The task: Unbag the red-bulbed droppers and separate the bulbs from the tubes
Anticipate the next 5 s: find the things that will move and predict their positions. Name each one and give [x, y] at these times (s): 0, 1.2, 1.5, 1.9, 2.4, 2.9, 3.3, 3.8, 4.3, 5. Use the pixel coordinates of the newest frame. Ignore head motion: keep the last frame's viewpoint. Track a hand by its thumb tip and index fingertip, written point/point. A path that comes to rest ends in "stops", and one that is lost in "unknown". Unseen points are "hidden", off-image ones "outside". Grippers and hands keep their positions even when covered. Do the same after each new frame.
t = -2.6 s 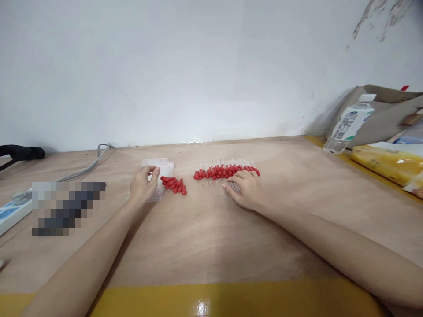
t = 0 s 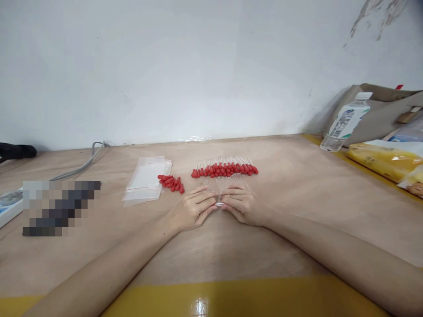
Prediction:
red rubber bulb: [214, 204] [192, 189] [171, 162] [163, 165] [161, 174] [158, 174] [159, 177] hidden hidden hidden
clear glass tube: [221, 204] [229, 187] [223, 183] [215, 190] hidden hidden hidden hidden hidden hidden
red rubber bulb: hidden hidden hidden hidden hidden hidden [194, 174] [195, 171] [191, 170] [210, 199]
clear glass tube: hidden hidden hidden hidden hidden hidden hidden hidden [194, 161] [223, 198]
left hand: [214, 207]/[220, 203] [191, 192]/[194, 186] [169, 166]/[173, 161] [165, 167]/[159, 165] [165, 169]/[160, 177] [163, 170]/[161, 176] [160, 166]/[157, 170] [200, 173]/[191, 174] [190, 175]/[186, 179] [208, 204]/[208, 196]
right hand: [224, 206]/[220, 206] [239, 190]/[234, 186] [228, 185]/[224, 184] [210, 202]/[214, 194] [211, 213]/[207, 197] [200, 210]/[201, 197] [212, 197]/[213, 190] [231, 194]/[229, 191] [235, 192]/[230, 186] [228, 200]/[224, 197]

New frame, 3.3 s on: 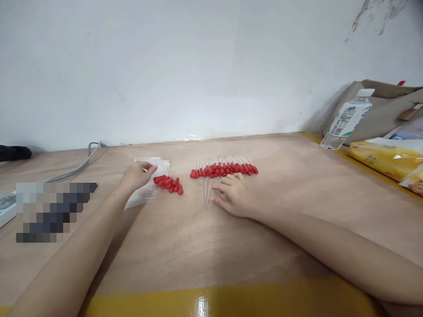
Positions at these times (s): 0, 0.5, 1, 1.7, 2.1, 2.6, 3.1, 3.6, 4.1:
red rubber bulb: [192, 175] [194, 172] [189, 172] [209, 201] [213, 203] [213, 209] [199, 202] [157, 169] [159, 177]
clear glass tube: hidden hidden [193, 162] [223, 200] [220, 203] [220, 207] [231, 194] [220, 190] [212, 193]
left hand: [158, 167]/[156, 171] [199, 174]/[190, 175] [189, 176]/[185, 180] [208, 206]/[208, 198] [216, 207]/[220, 200] [215, 209]/[219, 206] [201, 199]/[202, 196] [161, 170]/[155, 168] [157, 167]/[154, 171]
right hand: [212, 199]/[213, 191] [231, 196]/[229, 192] [235, 194]/[229, 187] [227, 202]/[224, 199] [224, 207]/[218, 200] [224, 209]/[220, 207] [239, 197]/[234, 194] [228, 194]/[226, 196] [207, 203]/[214, 196]

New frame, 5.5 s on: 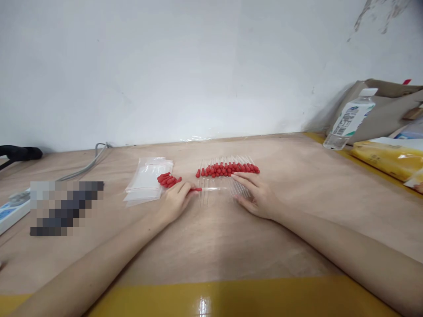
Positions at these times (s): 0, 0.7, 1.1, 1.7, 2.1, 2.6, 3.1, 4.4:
red rubber bulb: [197, 189] [211, 201] [214, 202] [213, 206] [213, 211] [196, 198] [162, 161] hidden
clear glass tube: [213, 188] [219, 200] [220, 202] [221, 206] [222, 211] [233, 194] [222, 183] hidden
left hand: [196, 190]/[194, 189] [214, 204]/[217, 195] [217, 206]/[221, 197] [215, 209]/[219, 205] [216, 215]/[218, 209] [199, 200]/[200, 197] [164, 164]/[162, 162] [193, 172]/[189, 176]
right hand: [238, 196]/[232, 178] [225, 202]/[218, 198] [223, 205]/[217, 199] [226, 209]/[223, 208] [231, 212]/[225, 210] [241, 198]/[235, 194] [226, 186]/[225, 188] [235, 192]/[235, 187]

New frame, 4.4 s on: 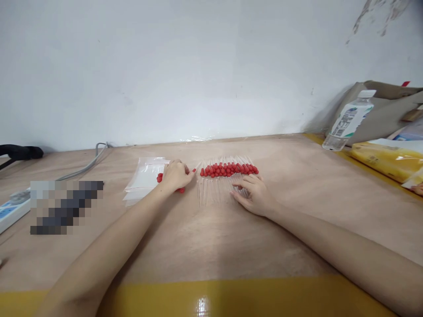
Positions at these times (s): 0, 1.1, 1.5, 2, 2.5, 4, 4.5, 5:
red rubber bulb: [194, 171] [210, 199] [212, 204] [212, 207] [211, 209] [157, 167] hidden hidden
clear glass tube: [199, 165] [223, 198] [220, 203] [220, 206] [221, 209] [201, 192] hidden hidden
red rubber bulb: hidden [201, 174] [201, 174] [201, 174] [201, 174] [201, 174] [202, 172] [194, 167]
left hand: [192, 172]/[188, 176] [214, 205]/[215, 192] [216, 205]/[219, 201] [215, 208]/[220, 205] [212, 211]/[218, 210] [169, 171]/[165, 173] [202, 176]/[197, 175] [193, 168]/[190, 170]
right hand: [233, 192]/[233, 187] [227, 199]/[225, 198] [223, 205]/[218, 199] [226, 210]/[221, 210] [231, 212]/[223, 209] [191, 214]/[198, 192] [230, 201]/[230, 193] [235, 198]/[234, 193]

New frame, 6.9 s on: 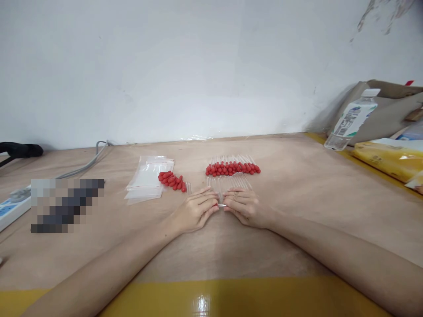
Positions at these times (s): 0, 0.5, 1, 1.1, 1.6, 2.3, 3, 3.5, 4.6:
red rubber bulb: [216, 205] [177, 174] [158, 162] [164, 170] hidden hidden hidden hidden hidden
clear glass tube: [223, 205] [236, 184] [199, 185] [197, 192] hidden hidden hidden hidden hidden
red rubber bulb: hidden hidden hidden hidden [215, 170] [210, 163] [225, 197] [223, 202] [253, 178]
clear glass tube: hidden hidden hidden hidden hidden hidden [215, 196] [217, 201] [192, 177]
left hand: [217, 208]/[222, 206] [178, 175]/[181, 173] [163, 162]/[161, 163] [166, 167]/[165, 168] [193, 213]/[189, 196] [187, 202]/[187, 196] [210, 198]/[216, 193] [213, 203]/[218, 201] [184, 184]/[190, 178]
right hand: [226, 208]/[223, 209] [246, 189]/[239, 183] [204, 189]/[202, 190] [199, 192]/[198, 192] [211, 172]/[213, 174] [209, 159]/[211, 163] [233, 199]/[228, 196] [224, 204]/[222, 202] [251, 178]/[249, 178]

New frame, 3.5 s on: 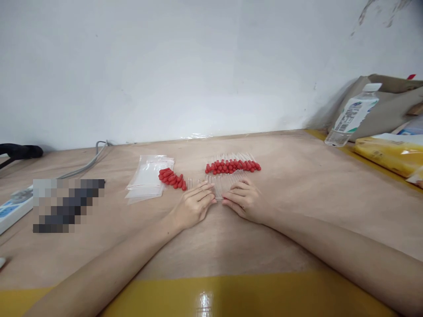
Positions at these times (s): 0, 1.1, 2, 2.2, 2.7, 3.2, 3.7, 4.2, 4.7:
red rubber bulb: [224, 200] [254, 176] [248, 179] [248, 180] [258, 173] [262, 174] stops
clear glass tube: [217, 199] [192, 175] [199, 187] [200, 187] [198, 186] hidden hidden hidden hidden
red-bulbed glass dropper: hidden hidden hidden hidden [208, 169] [208, 169] [208, 165] [209, 181] [219, 195]
left hand: [214, 201]/[219, 199] [185, 183]/[190, 177] [203, 205]/[210, 191] [201, 204]/[209, 189] [195, 186]/[199, 178] [201, 170]/[198, 168] [213, 165]/[209, 166] [200, 184]/[200, 184] [216, 206]/[218, 190]
right hand: [225, 202]/[223, 200] [251, 176]/[250, 176] [244, 181]/[253, 187] [244, 182]/[255, 188] [254, 177]/[256, 177] [264, 178]/[264, 167] [259, 174]/[263, 166] [248, 181]/[244, 167] [231, 198]/[227, 194]

